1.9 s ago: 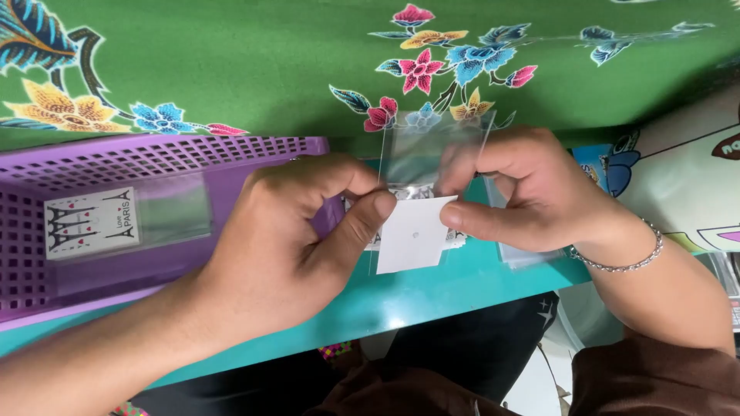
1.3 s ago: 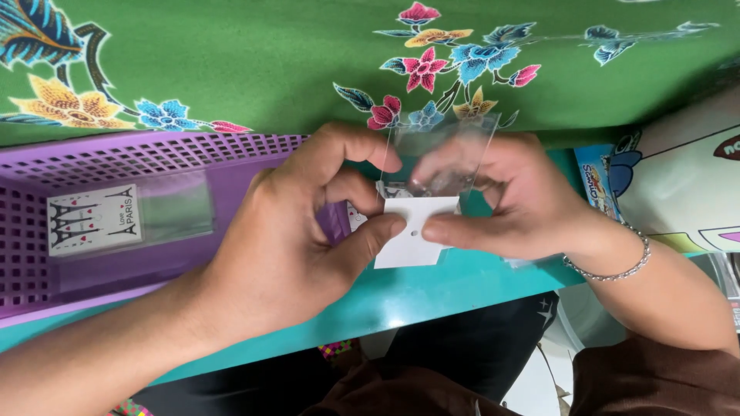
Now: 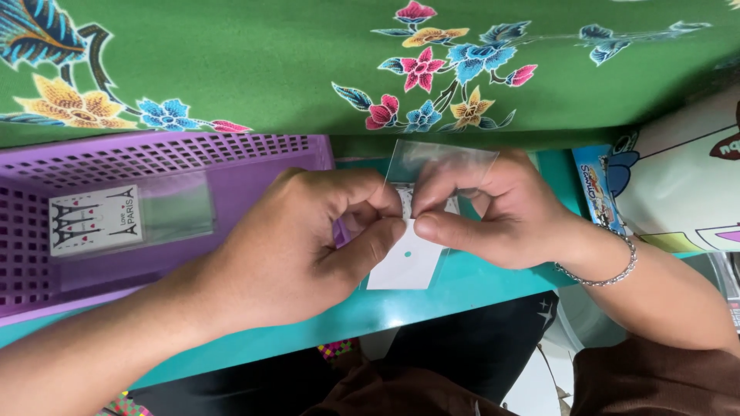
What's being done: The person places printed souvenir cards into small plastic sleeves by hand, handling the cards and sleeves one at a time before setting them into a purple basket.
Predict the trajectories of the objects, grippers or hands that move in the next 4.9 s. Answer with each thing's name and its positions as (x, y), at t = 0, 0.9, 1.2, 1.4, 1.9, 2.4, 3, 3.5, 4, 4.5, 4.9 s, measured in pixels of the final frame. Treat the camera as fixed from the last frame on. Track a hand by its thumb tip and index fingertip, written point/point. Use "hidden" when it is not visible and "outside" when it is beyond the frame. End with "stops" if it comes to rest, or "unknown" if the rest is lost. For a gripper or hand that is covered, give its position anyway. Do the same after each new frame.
white Paris souvenir card: (408, 252) (421, 265) (420, 262) (411, 235) (411, 235) (414, 276) (429, 203) (420, 196) (361, 253) (407, 257) (425, 229)
clear plastic sleeve: (423, 214) (420, 231) (421, 227) (433, 188) (417, 277) (409, 323) (378, 211) (386, 178) (348, 213) (434, 210) (455, 220)
left hand: (401, 227)/(401, 243) (404, 233)/(384, 259) (405, 230)/(391, 252) (403, 227)/(372, 243) (380, 213)/(396, 226) (405, 248)/(412, 267) (414, 322)/(429, 208) (373, 210)/(366, 241) (332, 234)/(336, 238) (408, 231)/(395, 263) (422, 205)/(414, 224)
right hand: (417, 222)/(419, 218) (435, 232)/(441, 223) (442, 229)/(448, 226) (445, 205)/(446, 197) (439, 268)/(445, 253) (425, 228)/(402, 216) (469, 186)/(464, 179) (451, 188)/(451, 169) (397, 262)/(412, 250) (445, 230)/(449, 221) (531, 229)/(486, 159)

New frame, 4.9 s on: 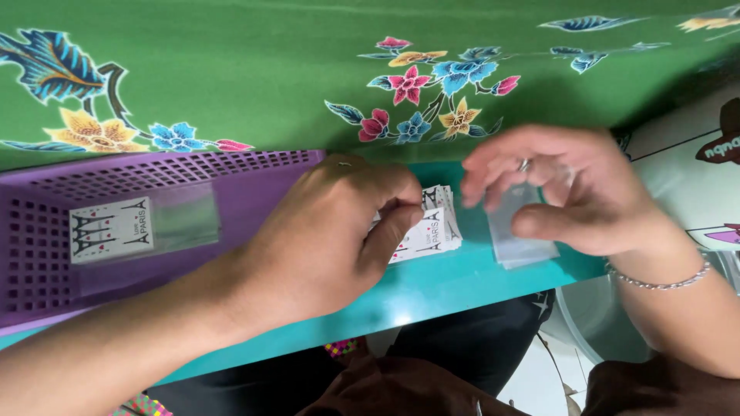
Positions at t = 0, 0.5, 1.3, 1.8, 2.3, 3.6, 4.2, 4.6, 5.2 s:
white Paris souvenir card: (410, 235) (399, 233) (144, 235) (131, 231) (102, 231) stops
clear plastic sleeve: (439, 225) (432, 226) (196, 226) (164, 228) (138, 237) (138, 223) stops
white Paris souvenir card: (416, 240) (416, 240) (416, 240) (416, 240) (416, 240) (416, 240) (416, 240) (418, 224) (419, 224)
left hand: (411, 211)/(403, 229) (368, 241)/(374, 202) (28, 253)/(39, 200) (157, 325)/(125, 274) (164, 314)/(120, 300) (153, 308)/(115, 234) (386, 242)/(387, 236) (367, 259)/(374, 221) (374, 261)/(373, 227)
right hand: (513, 232)/(470, 166) (433, 228)/(450, 234) (181, 214)/(158, 214) (182, 244)/(168, 219) (164, 229)/(165, 225) (244, 244)/(215, 224) (446, 270)/(412, 185) (426, 254)/(407, 186) (432, 258)/(411, 187)

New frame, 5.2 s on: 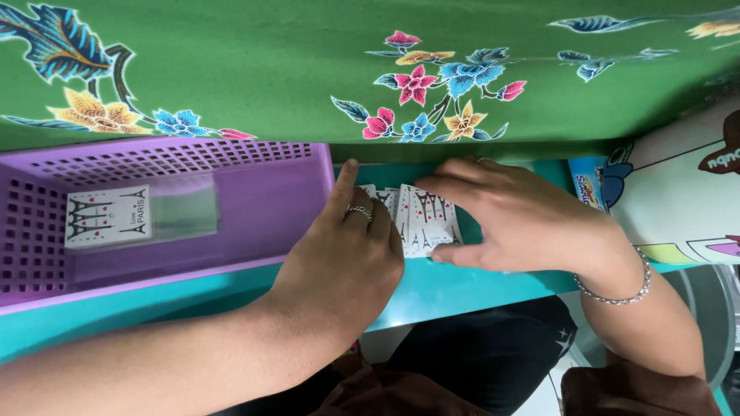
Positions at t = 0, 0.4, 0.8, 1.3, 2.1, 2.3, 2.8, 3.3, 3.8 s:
white Paris souvenir card: (430, 220) (433, 224) (426, 221) (434, 219) (423, 239) (431, 239) (431, 241) (433, 243) (431, 251)
left hand: (377, 259)/(378, 226) (439, 267)/(423, 184) (404, 234)/(417, 126) (419, 233)/(415, 233) (421, 238)/(395, 254) (424, 239)/(403, 252) (426, 225)/(410, 250) (422, 223)/(408, 244) (421, 233)/(413, 249)
right hand: (436, 259)/(418, 188) (445, 264)/(424, 187) (425, 266)/(410, 182) (458, 222)/(459, 210) (435, 237)/(456, 232) (444, 227)/(458, 225) (442, 235)/(456, 231) (447, 237)/(466, 232) (443, 239)/(454, 235)

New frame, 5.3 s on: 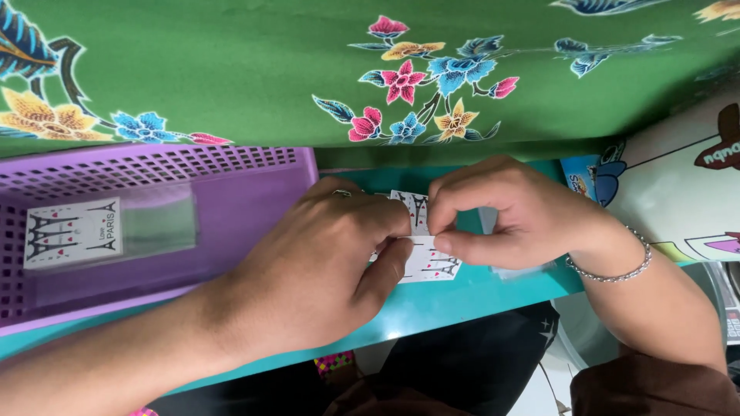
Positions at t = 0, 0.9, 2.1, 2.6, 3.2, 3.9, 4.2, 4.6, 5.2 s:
white Paris souvenir card: (423, 258) (422, 248) (430, 266) (436, 250) (421, 262) (418, 260) (429, 254) (427, 254) (429, 239)
left hand: (405, 245)/(390, 260) (415, 259)/(388, 267) (398, 253)/(395, 265) (408, 248)/(401, 258) (407, 249)/(397, 260) (396, 245)/(388, 252) (422, 267)/(392, 262) (403, 253)/(387, 261) (403, 243)/(385, 258)
right hand: (431, 239)/(447, 244) (438, 234)/(447, 230) (444, 224)/(450, 230) (434, 216)/(437, 221) (419, 239)/(431, 243) (439, 236)/(449, 237) (435, 225)/(445, 229) (438, 226)/(447, 228) (443, 213)/(447, 214)

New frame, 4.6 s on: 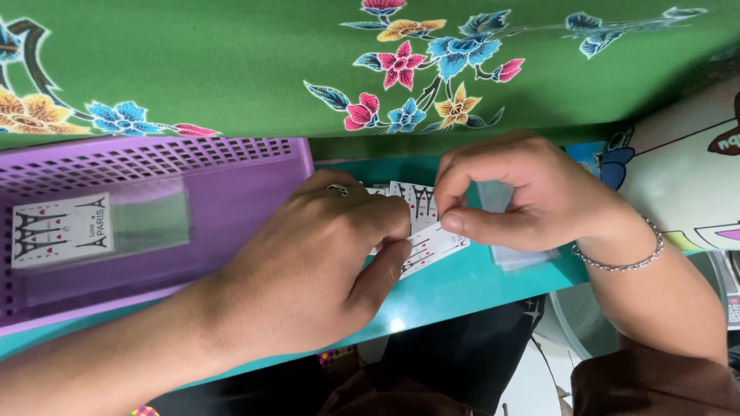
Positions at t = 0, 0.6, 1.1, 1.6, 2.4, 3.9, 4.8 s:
white Paris souvenir card: (428, 247) (430, 232) (416, 234) (414, 258) (414, 248) (415, 242) (421, 236)
left hand: (402, 247)/(386, 256) (402, 237)/(383, 253) (405, 239)/(391, 247) (402, 240)/(398, 257) (408, 238)/(398, 240) (422, 253)/(394, 249) (401, 239)/(392, 247)
right hand: (439, 218)/(448, 220) (444, 204)/(448, 205) (429, 218)/(439, 212) (423, 235)/(434, 236) (443, 216)/(450, 218) (428, 236)/(439, 225) (423, 239)/(442, 230)

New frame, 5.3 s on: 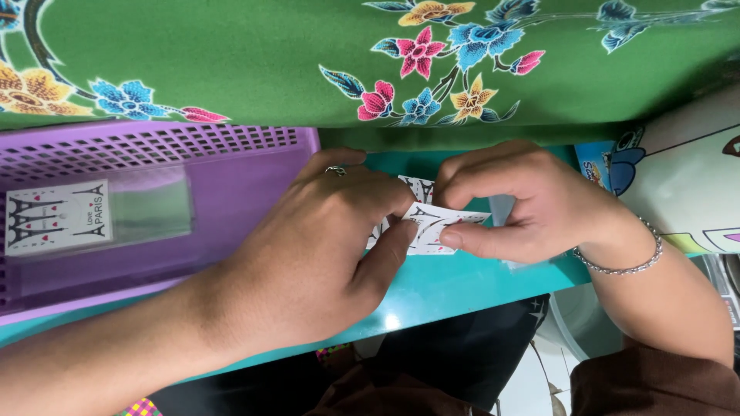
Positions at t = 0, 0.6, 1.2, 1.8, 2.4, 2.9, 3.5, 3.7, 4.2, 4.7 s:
white Paris souvenir card: (437, 228) (431, 230) (425, 240) (426, 238) (435, 238) (427, 232) (427, 235) (426, 245) (428, 246) (427, 260)
left hand: (410, 227)/(393, 243) (418, 237)/(405, 237) (412, 241)/(392, 251) (420, 243)/(421, 250) (404, 253)/(390, 268) (407, 242)/(390, 257) (403, 230)/(407, 232) (425, 238)/(412, 234) (407, 232)/(404, 242) (405, 239)/(391, 257)
right hand: (439, 238)/(456, 224) (435, 235)/(459, 225) (437, 240)/(450, 230) (431, 232)/(433, 228) (450, 209)/(455, 211) (442, 215)/(448, 209) (433, 228)/(446, 221) (432, 229)/(439, 226) (451, 222)/(464, 223) (452, 229)/(465, 235)

